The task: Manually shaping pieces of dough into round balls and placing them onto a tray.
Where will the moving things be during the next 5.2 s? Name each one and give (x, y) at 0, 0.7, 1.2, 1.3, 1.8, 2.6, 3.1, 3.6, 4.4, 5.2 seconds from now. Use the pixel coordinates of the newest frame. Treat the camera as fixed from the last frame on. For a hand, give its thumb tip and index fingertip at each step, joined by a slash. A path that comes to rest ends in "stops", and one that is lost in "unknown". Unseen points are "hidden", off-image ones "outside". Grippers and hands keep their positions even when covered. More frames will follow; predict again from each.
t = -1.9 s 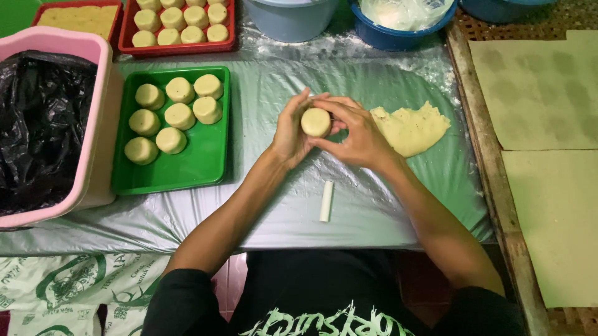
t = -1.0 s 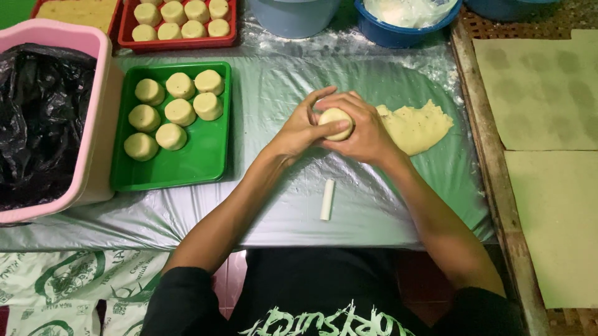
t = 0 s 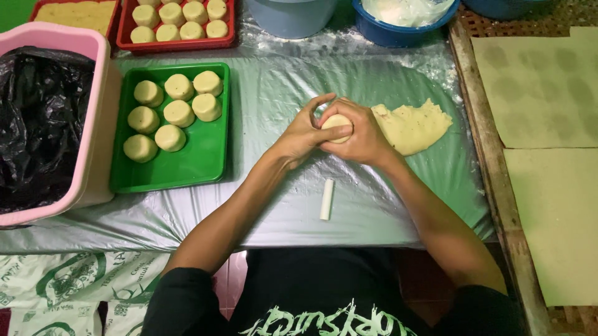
round dough piece: (337, 129) (348, 68) (195, 129) (195, 130) (204, 129) stops
large lump of yellow dough: (413, 127) (413, 127) (413, 127) (413, 127) (413, 127) (415, 115) (422, 118) (426, 115) (424, 116) (435, 115)
left hand: (347, 131)/(333, 95) (324, 114)/(337, 111) (344, 137)/(345, 130) (347, 138)/(347, 123) (338, 142)/(339, 125) (338, 130)/(346, 115) (338, 115)/(351, 104) (376, 76)/(377, 80) (413, 127)/(401, 107) (397, 132)/(382, 127)
right hand: (316, 145)/(322, 125) (346, 77)/(341, 47) (204, 141)/(184, 123) (205, 143)/(184, 126) (199, 143)/(183, 111) (362, 115)/(363, 105) (359, 122)/(375, 115) (369, 109)/(379, 117) (417, 66)/(420, 83) (385, 87)/(395, 107)

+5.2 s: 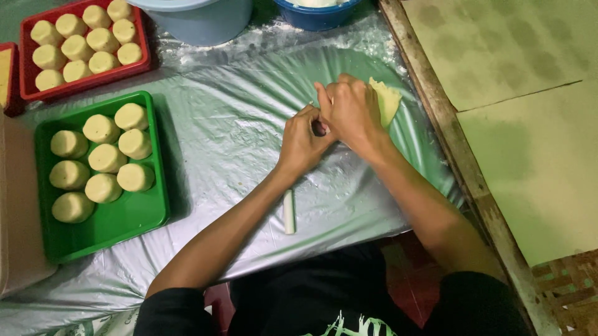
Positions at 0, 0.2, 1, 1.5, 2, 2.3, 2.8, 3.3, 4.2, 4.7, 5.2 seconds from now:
large lump of yellow dough: (374, 108) (362, 120) stops
round dough piece: hidden hidden (348, 78) (300, 107) (289, 112) (297, 117) (299, 123) (295, 121) (317, 123) (370, 102) (304, 116)
left hand: (340, 134)/(324, 131) (344, 135)/(329, 129) (296, 94)/(303, 75) (311, 87)/(314, 71) (316, 96)/(304, 126) (324, 107)/(313, 131) (311, 100)/(321, 111) (308, 100)/(322, 91) (271, 86)/(325, 91) (273, 86)/(303, 77) (286, 88)/(313, 76)
right hand: (317, 89)/(333, 107) (327, 72)/(341, 104) (369, 65)/(337, 47) (320, 112)/(318, 85) (354, 127)/(353, 112) (365, 118)/(352, 113) (379, 73)/(373, 51) (308, 115)/(305, 104) (292, 130)/(291, 96) (339, 84)/(344, 102) (311, 100)/(294, 102)

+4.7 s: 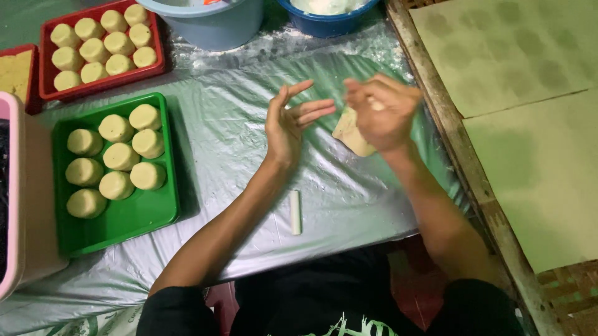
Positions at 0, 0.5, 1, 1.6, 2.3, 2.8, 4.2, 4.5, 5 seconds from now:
round dough piece: (377, 105) (311, 117) (314, 131) (291, 131) (282, 135) (296, 139) (275, 136) (272, 132) (271, 134)
left hand: (281, 87)/(311, 79) (294, 90)/(321, 78) (323, 94)/(329, 122) (287, 93)/(301, 116) (305, 111)/(299, 140) (305, 115)/(312, 137) (303, 122)/(290, 142) (298, 114)/(286, 142) (220, 99)/(283, 94)
right hand: (346, 86)/(350, 104) (319, 101)/(301, 103) (316, 112)/(314, 70) (297, 141)/(289, 112) (293, 137)/(291, 131) (306, 129)/(298, 127) (355, 128)/(350, 119) (345, 121)/(341, 102) (263, 129)/(252, 117)

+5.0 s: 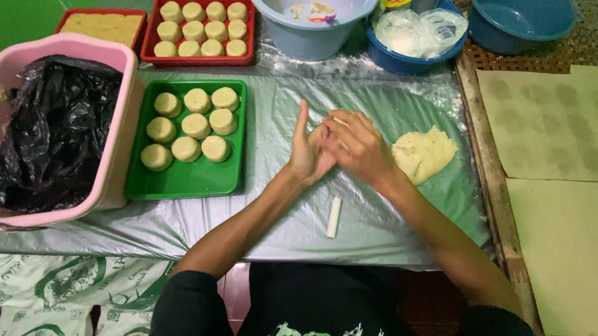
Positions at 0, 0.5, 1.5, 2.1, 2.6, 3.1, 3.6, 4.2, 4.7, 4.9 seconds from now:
round dough piece: (334, 141) (314, 149) (319, 139) (317, 141) (337, 138) (363, 141) (340, 147) (337, 120) (341, 131) (342, 132)
left hand: (300, 100)/(352, 110) (281, 90)/(335, 86) (296, 106)/(294, 57) (289, 108)/(277, 60) (322, 142)/(331, 69) (369, 162)/(361, 94) (336, 126)/(327, 82) (327, 97)/(342, 103) (350, 131)/(344, 106) (352, 129)/(341, 103)
right hand: (329, 135)/(323, 122) (299, 162)/(301, 123) (335, 135)/(325, 100) (329, 143)/(321, 108) (353, 122)/(331, 101) (395, 100)/(371, 64) (340, 131)/(338, 92) (322, 131)/(333, 102) (328, 141)/(329, 103) (333, 138)/(331, 115)

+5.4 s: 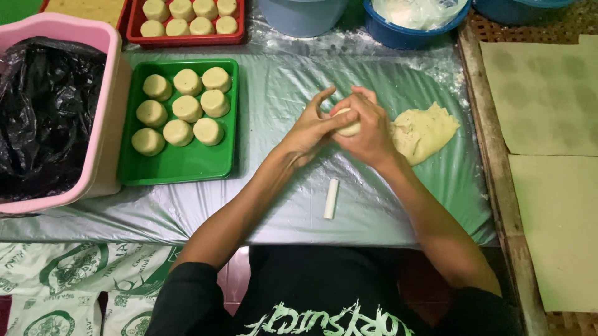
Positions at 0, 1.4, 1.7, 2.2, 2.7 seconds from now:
left hand: (353, 115)/(333, 89) (351, 137)/(332, 85) (350, 122)/(332, 85) (355, 135)/(336, 83) (349, 121)/(330, 81)
right hand: (326, 123)/(335, 115) (328, 136)/(321, 113) (322, 135)/(328, 118) (328, 135)/(333, 116) (319, 143)/(321, 117)

